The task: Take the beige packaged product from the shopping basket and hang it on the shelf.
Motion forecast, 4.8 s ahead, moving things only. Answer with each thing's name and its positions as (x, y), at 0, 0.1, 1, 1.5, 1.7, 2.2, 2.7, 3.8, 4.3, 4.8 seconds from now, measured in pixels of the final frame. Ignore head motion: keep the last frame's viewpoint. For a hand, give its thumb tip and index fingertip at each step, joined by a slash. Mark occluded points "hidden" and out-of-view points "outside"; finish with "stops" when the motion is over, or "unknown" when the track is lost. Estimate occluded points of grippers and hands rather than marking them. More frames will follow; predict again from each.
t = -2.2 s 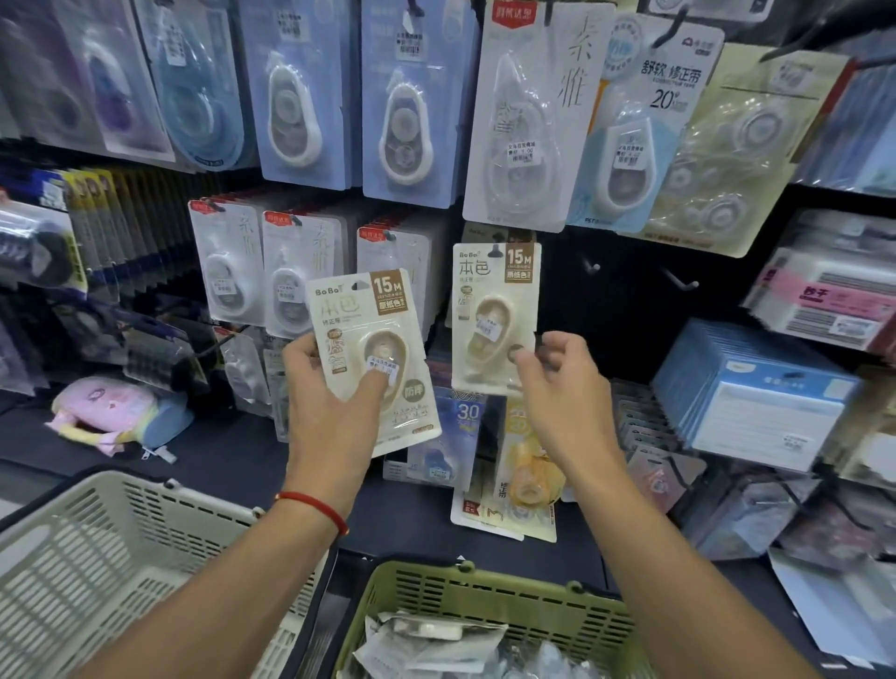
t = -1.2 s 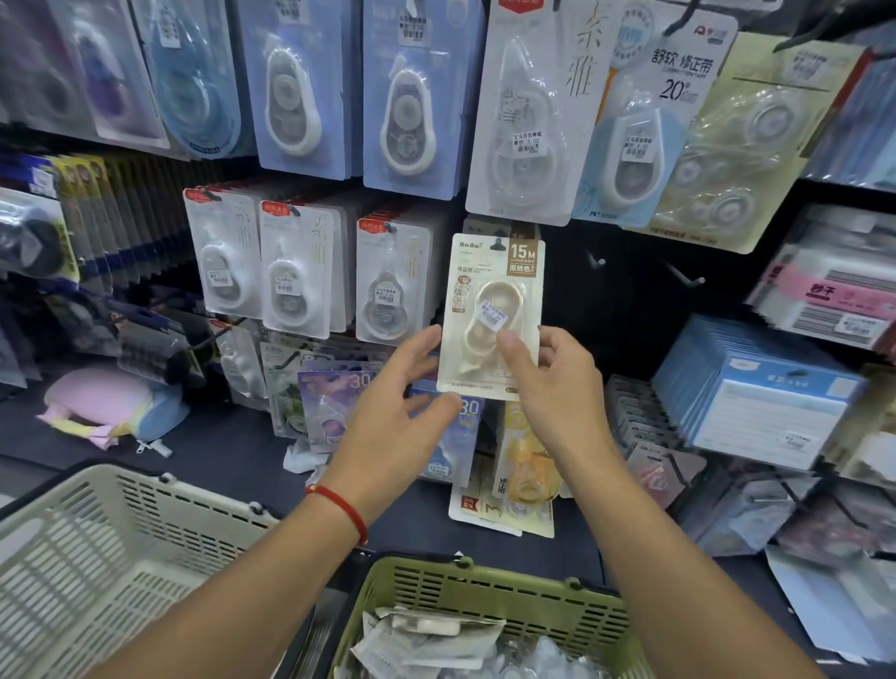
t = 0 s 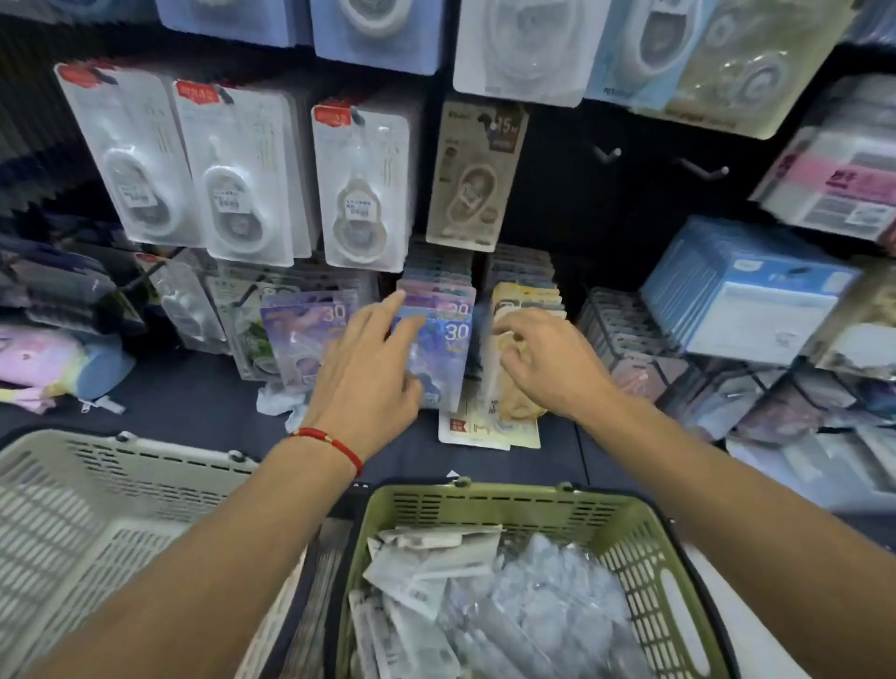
beige correction tape pack: hidden hidden (515, 524) (560, 468) (534, 485) (472, 529) (344, 575) (445, 489) (491, 428) (431, 284)
beige correction tape pack: hidden hidden (420, 569) (436, 498) (455, 537) (415, 544) (262, 556) (378, 450) (457, 404) (370, 284)
beige correction tape pack: hidden hidden hidden hidden hidden hidden (435, 537) (558, 528) (540, 466) (509, 310)
left hand: (403, 373)/(417, 316) (402, 434)/(428, 387) (394, 581)/(405, 569) (406, 543)/(408, 514) (458, 603)/(445, 525) (462, 586)/(445, 546) (336, 576)/(315, 545) (433, 495)/(403, 450) (512, 474)/(476, 391) (462, 337)/(405, 289)
right hand: (511, 347)/(495, 326) (526, 416)/(512, 408) (559, 496)/(542, 499) (589, 524)/(614, 448) (552, 537)/(585, 474) (462, 603)/(506, 559) (460, 542)/(459, 503) (542, 474)/(516, 459) (515, 423)/(519, 398) (504, 323)/(491, 355)

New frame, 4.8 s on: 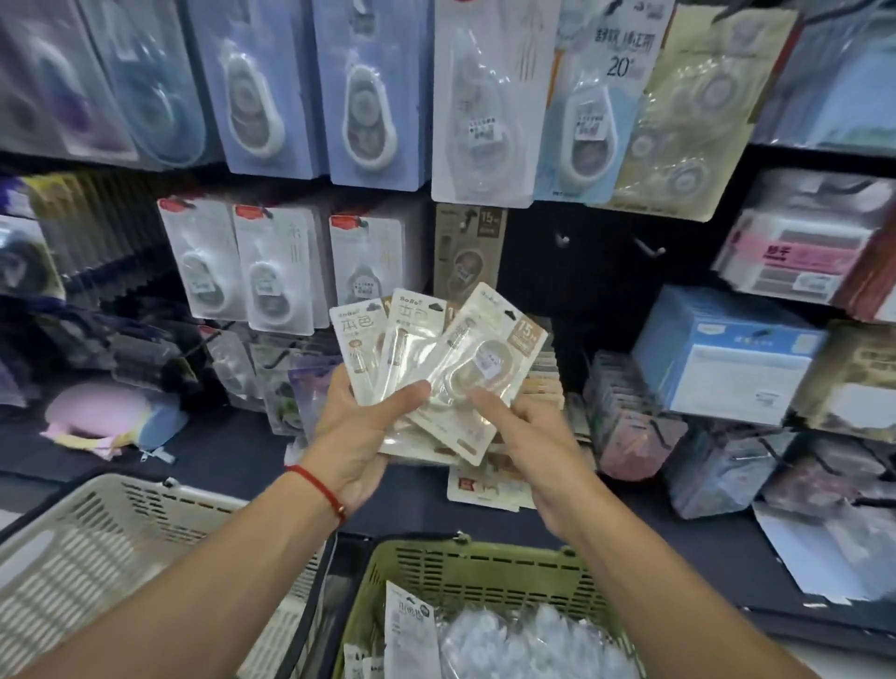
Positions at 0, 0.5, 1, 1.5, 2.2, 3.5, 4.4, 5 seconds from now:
beige correction tape pack: (412, 350) (360, 352) (334, 353) (331, 348) (437, 329) (460, 209) hidden hidden
beige correction tape pack: (363, 350) (317, 343) (270, 318) (261, 312) (344, 335) (458, 303) (466, 275) (466, 275)
beige correction tape pack: (476, 371) (427, 325) (457, 296) (456, 293) (459, 224) hidden hidden hidden
left hand: (432, 393)/(396, 353) (376, 377)/(360, 331) (339, 363)/(278, 317) (335, 354)/(271, 313) (385, 352)/(338, 323) (418, 388)/(396, 323) (417, 377)/(393, 304) (391, 493)/(413, 420)
right hand: (470, 382)/(469, 411) (425, 348)/(426, 332) (458, 312)/(463, 306) (461, 304)/(467, 304) (432, 330)/(455, 322) (451, 317)/(462, 311) (456, 339)/(447, 288) (482, 450)/(471, 438)

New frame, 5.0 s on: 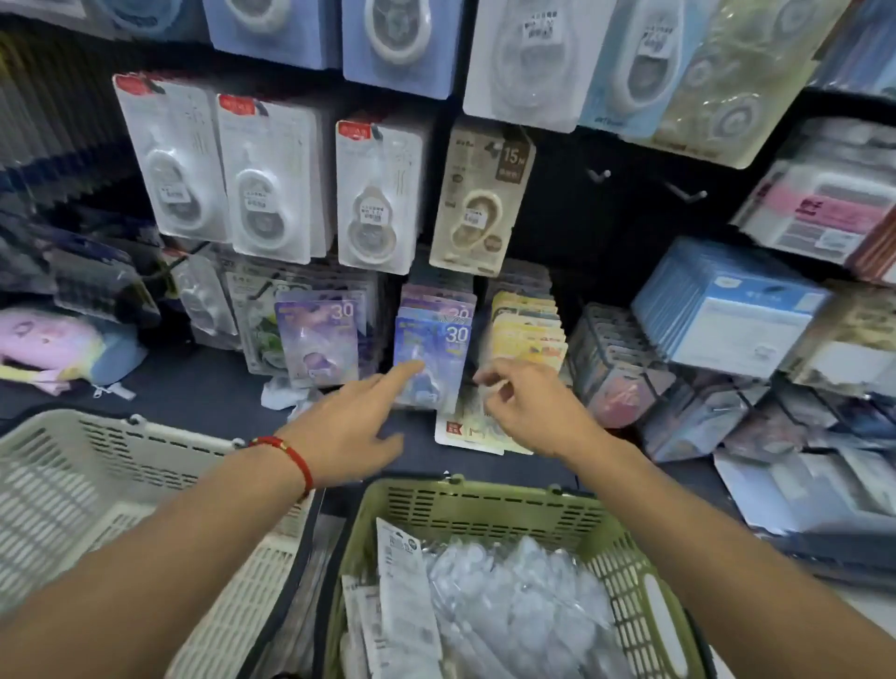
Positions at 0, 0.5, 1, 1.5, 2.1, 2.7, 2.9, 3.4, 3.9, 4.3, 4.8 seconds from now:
beige correction tape pack: (406, 588) (411, 599) (440, 563) (338, 562) (337, 592) (276, 543) (371, 483) (334, 225) (281, 195) (349, 219) (365, 232)
beige correction tape pack: hidden outside outside (404, 645) (373, 563) (466, 572) (505, 482) (530, 254) (494, 223) (497, 189) (497, 189)
beige correction tape pack: hidden hidden hidden hidden hidden (327, 530) (406, 476) (377, 256) (340, 234) (416, 261) (489, 228)
left hand: (398, 433)/(420, 360) (352, 637)/(366, 594) (403, 560)/(403, 564) (279, 578)/(287, 558) (380, 583)/(350, 558) (342, 541)/(302, 514) (420, 491)/(386, 456) (397, 278)/(346, 244) (367, 262)/(305, 222) (430, 288)/(372, 247) (379, 282)/(349, 238)
right hand: (490, 393)/(477, 381) (391, 648)/(401, 576) (443, 569)/(433, 548) outside/(398, 657) (417, 574)/(410, 545) (483, 584)/(462, 554) (502, 475)/(492, 456) (529, 252)/(544, 229) (501, 213)/(531, 197) (423, 279)/(435, 271) (512, 238)/(524, 216)

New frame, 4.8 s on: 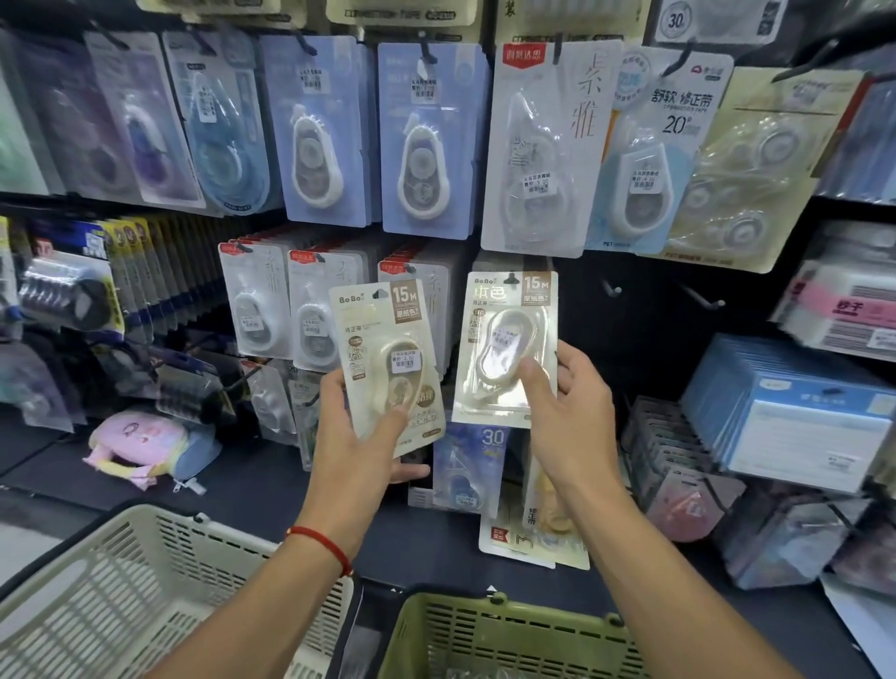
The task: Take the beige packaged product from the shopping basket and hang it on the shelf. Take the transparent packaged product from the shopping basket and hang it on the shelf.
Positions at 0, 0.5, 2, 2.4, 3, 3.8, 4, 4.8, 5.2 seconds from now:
beige correction tape pack: (388, 367) (467, 370) (494, 301) stops
beige correction tape pack: (505, 349) (523, 300) hidden hidden hidden hidden hidden hidden hidden
green shopping basket: (511, 644) (511, 644) outside outside outside outside stops
left hand: (406, 401)/(378, 366) (460, 418)/(436, 368) (475, 605)/(485, 562) outside/(406, 623) outside/(529, 664) outside outside outside outside
right hand: (528, 356)/(539, 336) (471, 390)/(486, 375) (661, 657)/(661, 627) outside outside outside outside outside outside

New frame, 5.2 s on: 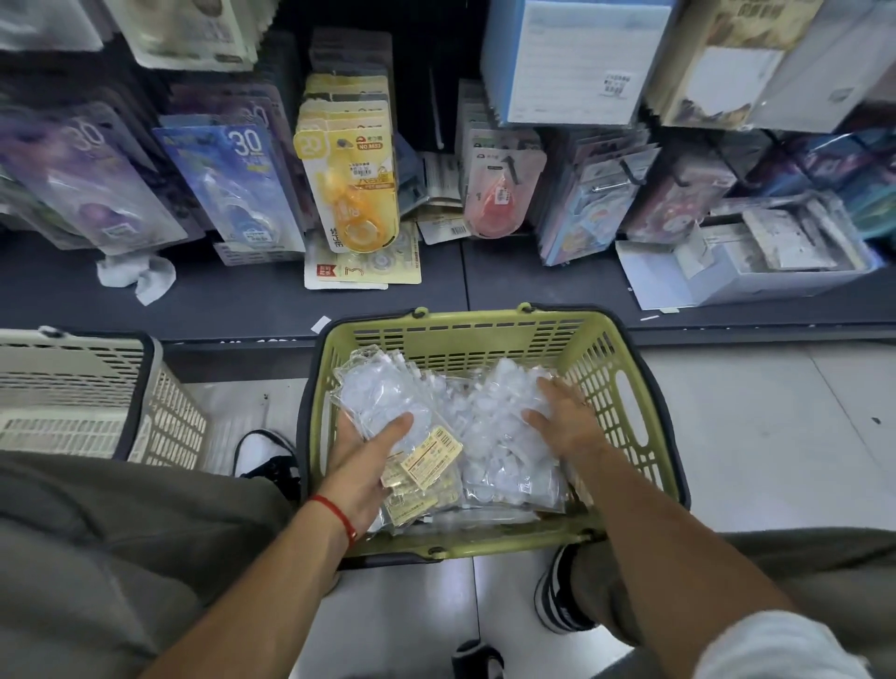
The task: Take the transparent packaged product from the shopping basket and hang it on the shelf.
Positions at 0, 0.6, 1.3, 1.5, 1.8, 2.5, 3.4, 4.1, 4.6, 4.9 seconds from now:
transparent correction tape pack: (515, 413) (489, 346) outside outside outside outside hidden hidden hidden hidden
transparent correction tape pack: (399, 420) (407, 374) outside outside outside outside outside hidden hidden hidden
left hand: (414, 417)/(375, 390) (412, 355)/(378, 327) outside outside outside outside outside outside outside outside
right hand: (528, 408)/(540, 379) (503, 344)/(487, 344) outside outside outside (287, 16)/(291, 7) (254, 15)/(277, 21) outside outside (306, 22)/outside

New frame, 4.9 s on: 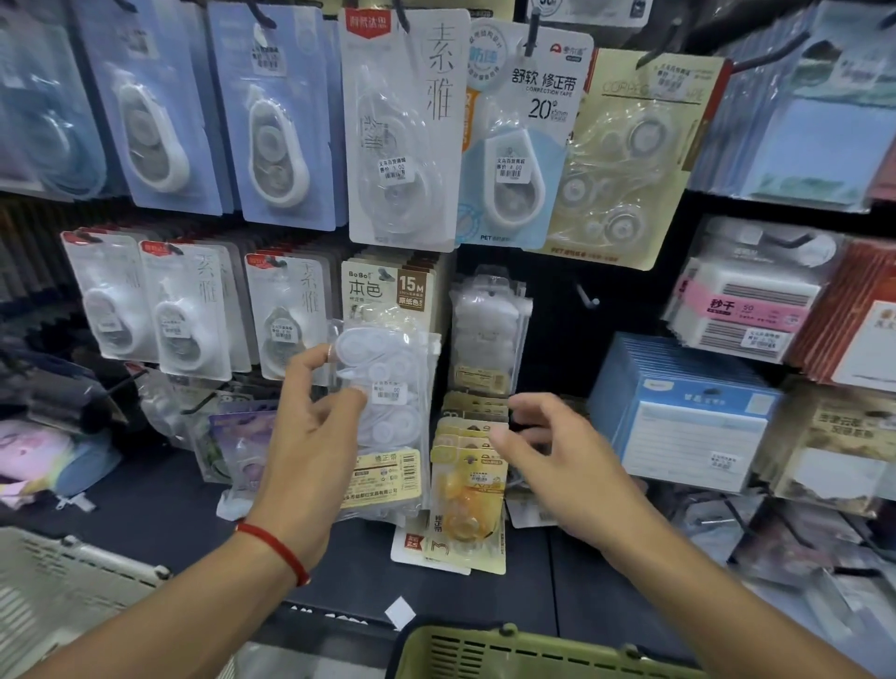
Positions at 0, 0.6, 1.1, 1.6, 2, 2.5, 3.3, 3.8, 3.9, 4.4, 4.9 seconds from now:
transparent correction tape pack: (381, 413) (492, 374) (485, 372) (494, 291) hidden hidden hidden hidden hidden hidden hidden
transparent correction tape pack: hidden (394, 409) (370, 399) (465, 389) (482, 376) (483, 346) (486, 330) stops
left hand: (357, 381)/(348, 345) (382, 406)/(365, 353) (358, 400)/(336, 342) (438, 418)/(415, 330) (449, 418)/(437, 345) (408, 416)/(418, 358) (382, 448)/(398, 371) outside outside outside outside
right hand: (487, 423)/(501, 395) (500, 377)/(493, 373) (495, 369)/(491, 377) (479, 385)/(470, 392) (498, 365)/(493, 377) (471, 424)/(463, 368) (506, 409)/(496, 381) outside outside outside outside

